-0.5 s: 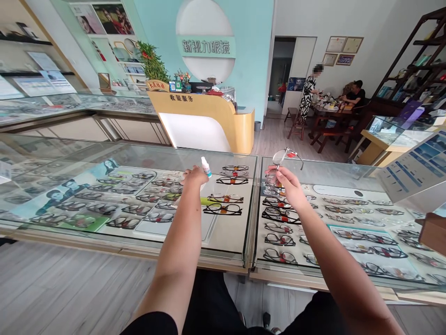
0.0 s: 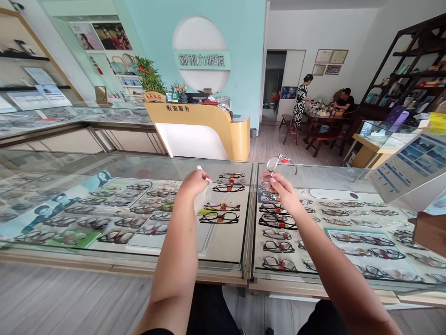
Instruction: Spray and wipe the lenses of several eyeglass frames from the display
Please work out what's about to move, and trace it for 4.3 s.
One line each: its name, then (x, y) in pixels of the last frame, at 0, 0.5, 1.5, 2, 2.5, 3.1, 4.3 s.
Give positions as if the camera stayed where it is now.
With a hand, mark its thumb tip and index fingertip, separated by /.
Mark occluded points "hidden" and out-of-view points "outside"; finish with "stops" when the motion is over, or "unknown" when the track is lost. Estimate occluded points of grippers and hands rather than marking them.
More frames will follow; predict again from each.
cream cleaning cloth: (201, 196) (216, 194) (261, 187) (259, 186) (260, 189) (264, 185) (255, 176)
thin-rimmed eyeglasses with red tag: (273, 173) (269, 174) (278, 170) (282, 169) (284, 169) (291, 168) (262, 182)
right hand: (269, 177)/(262, 178) (270, 179)/(258, 179) (279, 172)/(269, 173) (283, 170)/(274, 172) (284, 170)/(275, 171) (291, 167)/(283, 169) (264, 186)/(256, 192)

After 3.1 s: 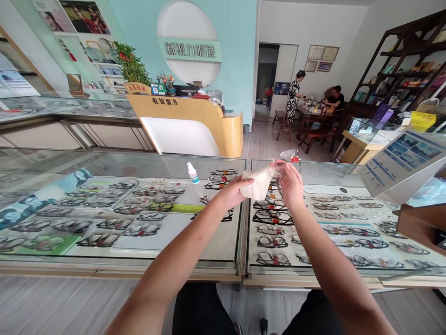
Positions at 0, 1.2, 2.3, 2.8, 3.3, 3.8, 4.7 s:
cream cleaning cloth: (257, 182) (249, 174) (252, 174) (255, 173) (255, 174) (254, 175) (250, 175)
thin-rimmed eyeglasses with red tag: (284, 165) (255, 180) stops
left hand: (254, 181)/(260, 174) (245, 168)/(246, 168) (250, 173)/(245, 170) (252, 175)/(248, 167) (252, 174)/(252, 168) stops
right hand: (285, 164)/(277, 166) (257, 183)/(250, 190) (253, 188)/(246, 195) stops

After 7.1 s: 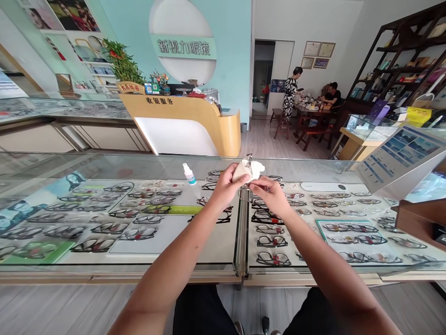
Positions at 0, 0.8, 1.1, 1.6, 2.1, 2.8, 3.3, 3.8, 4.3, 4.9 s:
cream cleaning cloth: (248, 171) (246, 173) (246, 176) (246, 178) stops
left hand: (251, 175)/(246, 170) (250, 176)/(246, 169) (250, 181)/(248, 171) (254, 179)/(250, 177) (243, 170)/(243, 180) (253, 183)/(251, 175) (244, 169)/(245, 179) (247, 172)/(247, 176) (249, 175)/(248, 175) (252, 184)/(251, 172)

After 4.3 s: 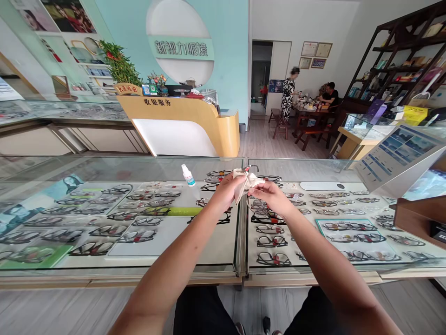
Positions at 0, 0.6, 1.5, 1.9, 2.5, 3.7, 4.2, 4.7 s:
thin-rimmed eyeglasses with red tag: (250, 186) (252, 186) (255, 185) (251, 184) (252, 185) (249, 188) (251, 187) (259, 181)
left hand: (248, 176)/(247, 176) (251, 185)/(250, 173) (248, 177)/(250, 177) (243, 171)/(247, 177) (256, 184)/(253, 176) (249, 174)/(248, 182) (256, 184)/(251, 181) (234, 164)/(240, 173)
right hand: (247, 192)/(248, 196) (248, 190)/(250, 195) (256, 186)/(256, 189) (251, 189)/(249, 198) (252, 186)/(248, 198) (250, 187)/(245, 203) (253, 185)/(250, 201) (262, 176)/(254, 189)

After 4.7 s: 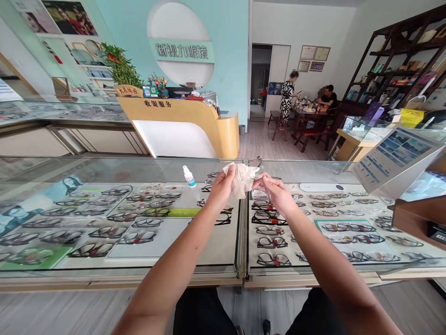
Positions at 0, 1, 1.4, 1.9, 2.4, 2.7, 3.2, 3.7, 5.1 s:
cream cleaning cloth: (241, 179) (254, 196) stops
left hand: (235, 165)/(241, 174) (260, 186)/(261, 183) (264, 196)/(265, 189) (268, 194)/(264, 183) (258, 183)/(260, 183) (259, 183)/(265, 183) (267, 195)/(267, 187) (266, 191)/(262, 182) (265, 189)/(262, 183)
right hand: (263, 177)/(254, 189) (263, 174)/(252, 183) (265, 171)/(255, 182) (263, 173)/(250, 183) (260, 177)/(247, 184) (264, 173)/(253, 180) (266, 171)/(256, 181) (261, 174)/(249, 182) (262, 176)/(247, 179)

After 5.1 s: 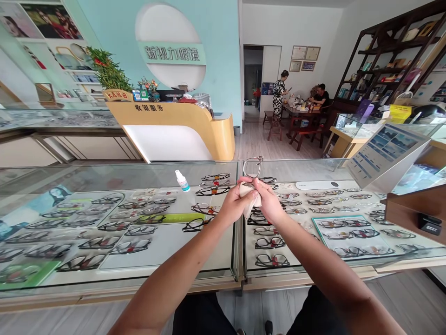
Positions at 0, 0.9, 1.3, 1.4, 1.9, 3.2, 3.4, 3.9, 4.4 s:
cream cleaning cloth: (250, 197) (224, 184) (232, 189) (233, 189) (230, 189) (209, 149) (212, 150) (216, 151) (218, 154)
thin-rimmed eyeglasses with red tag: (252, 177) (266, 168) (256, 185) (256, 185) (255, 183) (256, 125) (258, 123) (261, 124) (263, 126)
left hand: (259, 191)/(256, 185) (240, 178)/(227, 191) (252, 193)/(239, 166) (253, 194)/(243, 168) (252, 193)/(239, 169) (242, 141)/(209, 103) (241, 140)/(212, 106) (243, 141)/(217, 106) (246, 143)/(221, 105)
right hand: (254, 178)/(241, 181) (270, 167)/(259, 176) (258, 184)/(256, 200) (257, 186)/(257, 202) (269, 173)/(264, 182) (276, 144)/(296, 97) (278, 142)/(302, 95) (280, 144)/(301, 97) (277, 144)/(299, 101)

